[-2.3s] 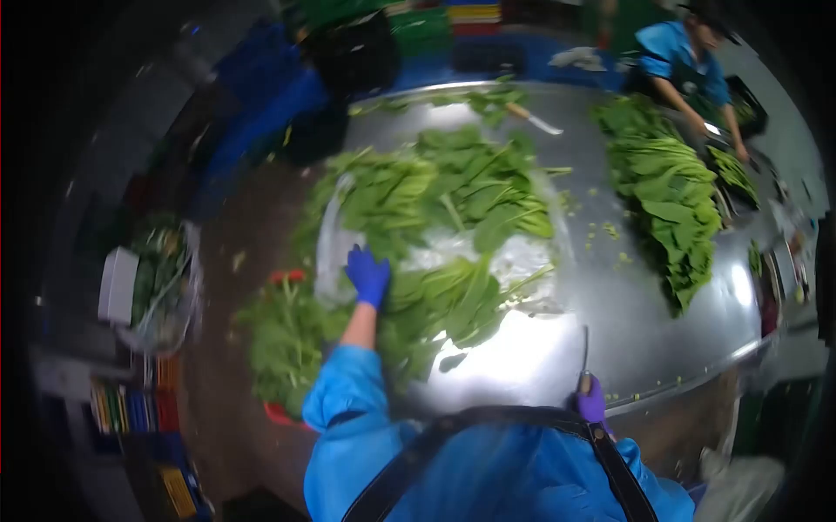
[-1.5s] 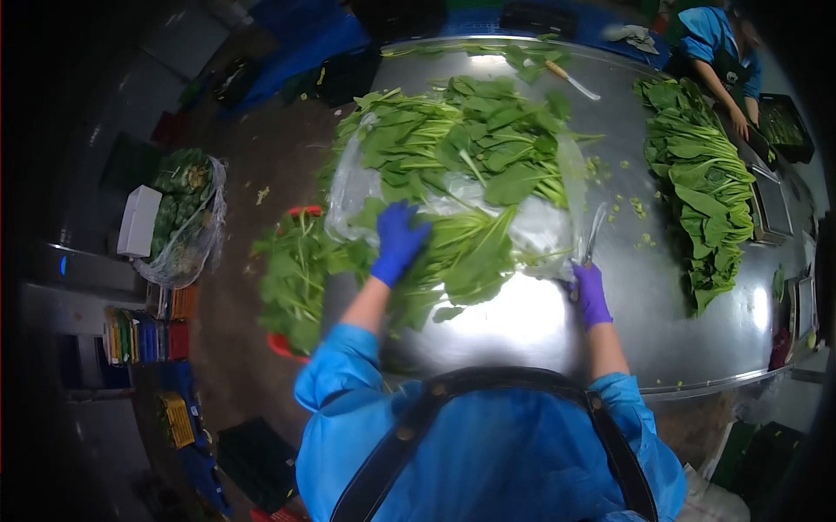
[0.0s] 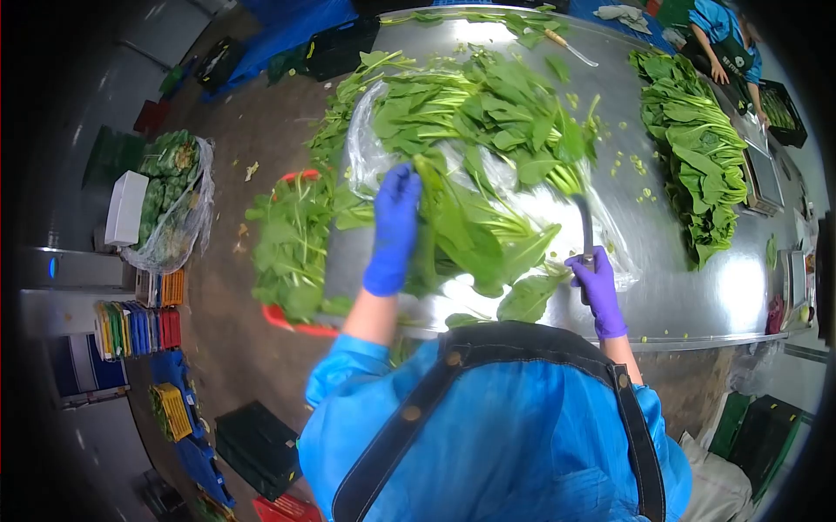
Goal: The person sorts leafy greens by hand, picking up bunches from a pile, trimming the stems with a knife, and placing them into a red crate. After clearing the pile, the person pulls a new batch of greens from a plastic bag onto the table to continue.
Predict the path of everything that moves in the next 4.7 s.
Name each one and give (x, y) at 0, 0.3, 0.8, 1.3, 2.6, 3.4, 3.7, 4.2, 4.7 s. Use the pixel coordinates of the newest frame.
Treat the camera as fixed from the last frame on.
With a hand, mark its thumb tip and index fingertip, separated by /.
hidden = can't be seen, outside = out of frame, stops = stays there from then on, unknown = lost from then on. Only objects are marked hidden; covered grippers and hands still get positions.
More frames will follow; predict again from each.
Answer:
curved knife with wooden handle: (588, 245) (540, 243) (513, 245) (514, 241) (530, 228) (566, 253) (570, 251) (551, 261) (556, 237)
bunch of leafy greens: (451, 222) (473, 271) (480, 279) (427, 291) (383, 264) (392, 316) (419, 294) (420, 280) (426, 245)
left hand: (425, 180)/(431, 169) (477, 230)/(480, 225) (492, 258)/(491, 245) (430, 249)/(418, 237) (329, 211)/(348, 197) (419, 280)/(430, 287) (454, 274)/(457, 264) (460, 273)/(463, 257) (477, 226)/(474, 205)
right hand: (574, 261)/(577, 256) (542, 264)/(542, 249) (525, 254)/(518, 235) (502, 260)/(498, 239) (511, 241)/(502, 236) (551, 279)/(555, 279) (561, 270)/(560, 267) (544, 269)/(542, 272) (542, 252)/(538, 249)

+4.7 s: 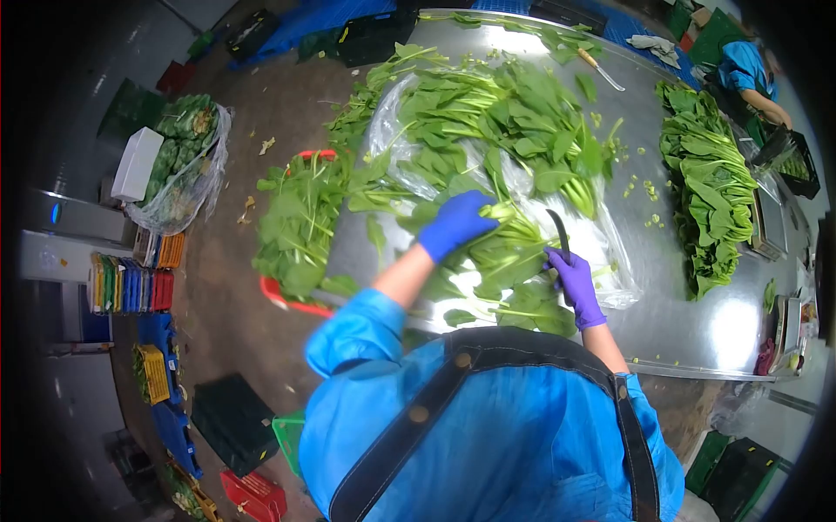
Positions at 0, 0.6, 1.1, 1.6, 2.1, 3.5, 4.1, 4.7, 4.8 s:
curved knife with wooden handle: (564, 245) (565, 248) (549, 236) (541, 250) (552, 223) (589, 256) (557, 243) (523, 245) (518, 248)
bunch of leafy greens: (438, 235) (449, 213) (478, 211) (519, 259) (525, 261) (444, 208) (512, 258) (514, 277) (510, 273)
left hand: (490, 224)/(489, 203) (497, 225)/(498, 202) (510, 229)/(505, 208) (522, 263)/(518, 243) (526, 228)/(519, 222) (493, 207)/(488, 192) (516, 238)/(517, 232) (510, 253)/(504, 240) (504, 250)/(499, 239)
right hand: (550, 258)/(545, 255) (558, 260)/(553, 252) (548, 247)/(545, 227) (549, 263)/(540, 236) (527, 242)/(532, 216) (579, 252)/(565, 247) (543, 246)/(536, 238) (526, 254)/(522, 234) (525, 259)/(521, 244)

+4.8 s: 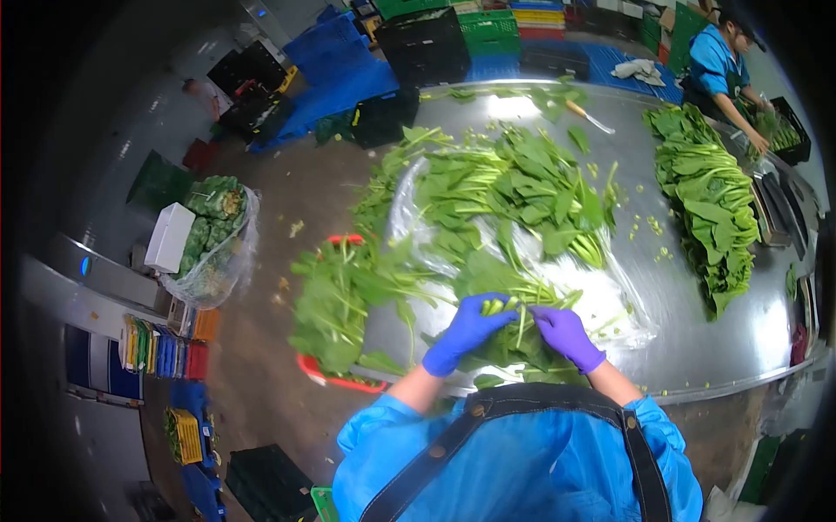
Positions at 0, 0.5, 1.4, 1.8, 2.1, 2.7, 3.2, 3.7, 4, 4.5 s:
curved knife with wooden handle: (530, 311) (550, 308) (598, 284) hidden hidden hidden hidden (643, 285) (623, 292) (600, 299)
bunch of leafy greens: (503, 334) (514, 345) (486, 278) (532, 288) (577, 296) (723, 241) (719, 282) stops
left hand: (514, 315)/(510, 306) (528, 318)/(523, 308) (450, 241)/(460, 238) (472, 240)/(482, 240) (520, 255)/(530, 256) (492, 289)/(499, 280) (495, 307)/(503, 302) (506, 305)/(514, 302) (512, 310)/(519, 306) (529, 342)/(531, 305)
right hand: (537, 320)/(533, 306) (527, 330)/(524, 315) (577, 285)/(573, 272) (546, 301)/(557, 264) (529, 315)/(542, 278) (736, 264)/(732, 257) (670, 246)/(667, 239) (634, 281)/(636, 269) (615, 299)/(618, 287) (592, 309)/(595, 297)

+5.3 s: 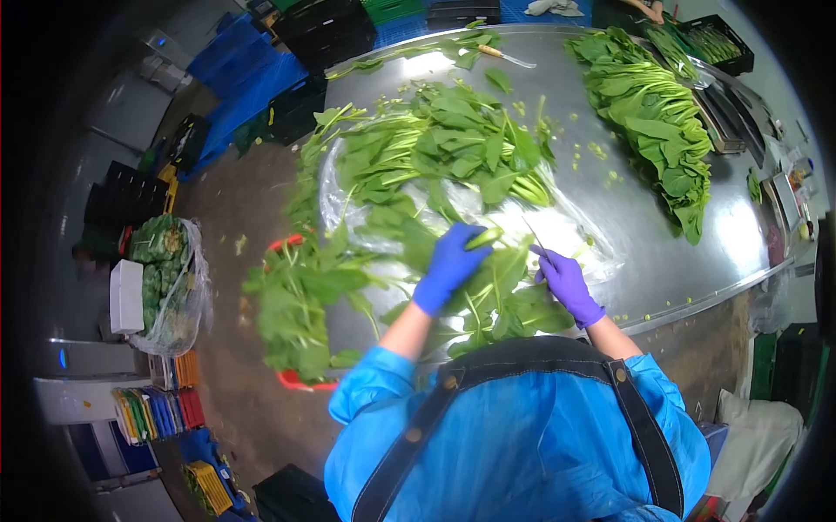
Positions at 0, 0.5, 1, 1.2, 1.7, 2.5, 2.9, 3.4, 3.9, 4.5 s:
curved knife with wooden handle: (542, 249) (483, 251) (492, 251) (499, 239) (546, 223) (521, 255) (570, 236) (537, 238) (509, 275) (528, 250)
bunch of leafy greens: (444, 251) (439, 293) (457, 288) (469, 293) (435, 286) (484, 288) (435, 312) (473, 299) (472, 311) (462, 320)
left hand: (489, 251)/(482, 232) (453, 282)/(453, 263) (434, 275)/(428, 269) (437, 269)/(419, 238) (372, 241)/(395, 217) (457, 259)/(459, 246) (458, 281)/(459, 272) (502, 268)/(496, 249) (500, 295)/(492, 276) (486, 288)/(482, 275)
right hand: (540, 263)/(531, 248) (489, 261)/(473, 243) (475, 273)/(484, 268) (480, 260)/(484, 256) (532, 235)/(539, 223) (501, 280)/(505, 274) (551, 253)/(558, 259) (514, 255)/(522, 251) (530, 276)/(500, 253) (505, 275)/(506, 272)

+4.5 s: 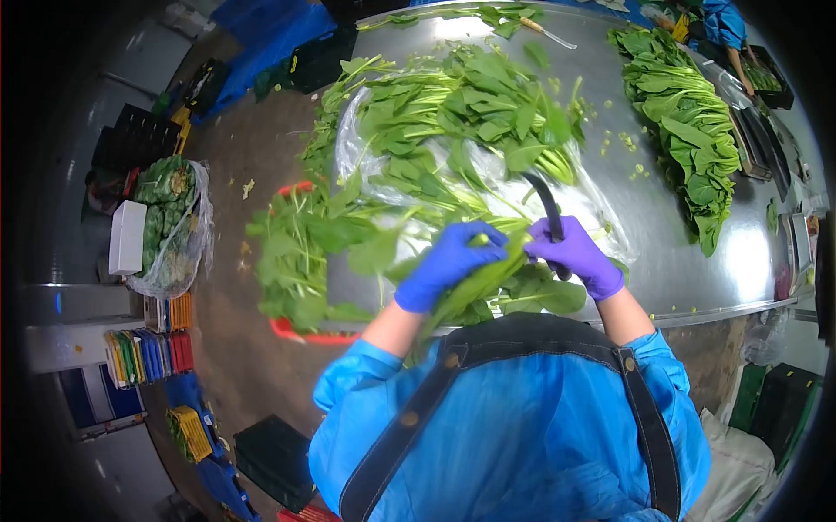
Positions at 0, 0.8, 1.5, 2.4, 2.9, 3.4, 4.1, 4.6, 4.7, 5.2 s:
curved knife with wooden handle: (554, 222) (526, 215) hidden (525, 214) (538, 221) (560, 206) (565, 228) (563, 233) (562, 238) (556, 240)
bunch of leafy greens: (473, 284) (478, 274) (411, 275) (477, 255) (482, 265) (449, 265) (396, 232) (402, 231) (394, 251) (415, 254)
left hand: (504, 254)/(501, 240) (497, 250)/(492, 219) (436, 242)/(441, 241) (510, 230)/(503, 214) (507, 242)/(495, 223) (472, 225)/(471, 207) (416, 187)/(415, 175) (466, 222)/(465, 221) (468, 243)/(465, 241) (490, 250)/(490, 243)
right hand: (526, 243)/(527, 241) (499, 235)/(498, 234) (555, 238)/(561, 214) (537, 222)/(528, 197) (512, 238)/(508, 223) (539, 210)/(528, 217) (552, 221)/(536, 220) (551, 231)/(537, 232) (549, 233)/(536, 235) (542, 236)/(529, 238)

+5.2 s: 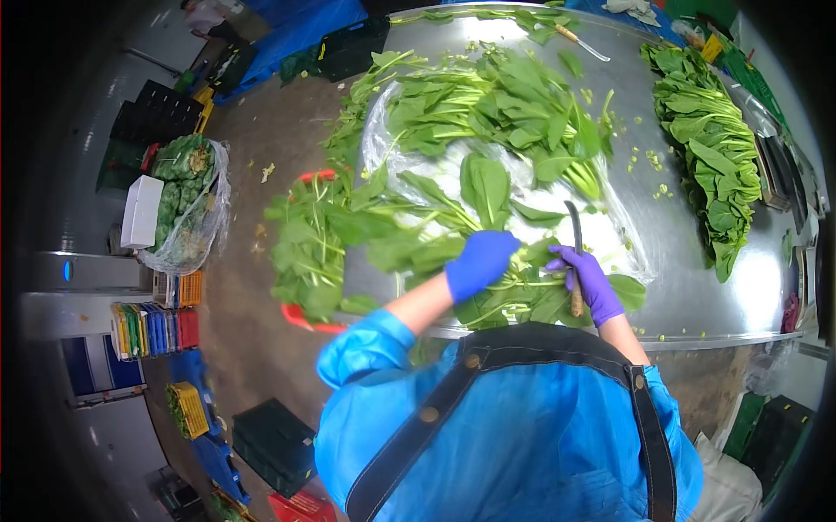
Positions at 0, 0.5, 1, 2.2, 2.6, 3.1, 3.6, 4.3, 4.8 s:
curved knife with wooden handle: (579, 254) (564, 239) (549, 243) (596, 214) (566, 220) (590, 207) (670, 219) (732, 233) (676, 166)
bunch of leafy greens: (438, 256) (492, 261) (491, 277) (449, 247) (518, 263) (467, 257) (478, 226) (736, 217) (730, 222)
handful of loose trimmed leaves: hidden hidden hidden hidden hidden (530, 284) (530, 284) (530, 284) (493, 281)
left hand: (512, 258)/(513, 252) (531, 244)/(526, 226) (523, 261)/(521, 247) (481, 203)/(469, 187) (535, 222)/(534, 208) (468, 216)/(472, 209) (441, 164)/(452, 156) (534, 214)/(536, 201) (513, 280)/(529, 255)
right hand: (566, 250)/(552, 250) (568, 247)/(565, 227) (565, 256)/(553, 231) (567, 215)/(563, 212) (539, 237)/(541, 223) (566, 227)/(572, 224) (547, 224)/(545, 193) (729, 210)/(727, 210) (663, 162)/(659, 158)

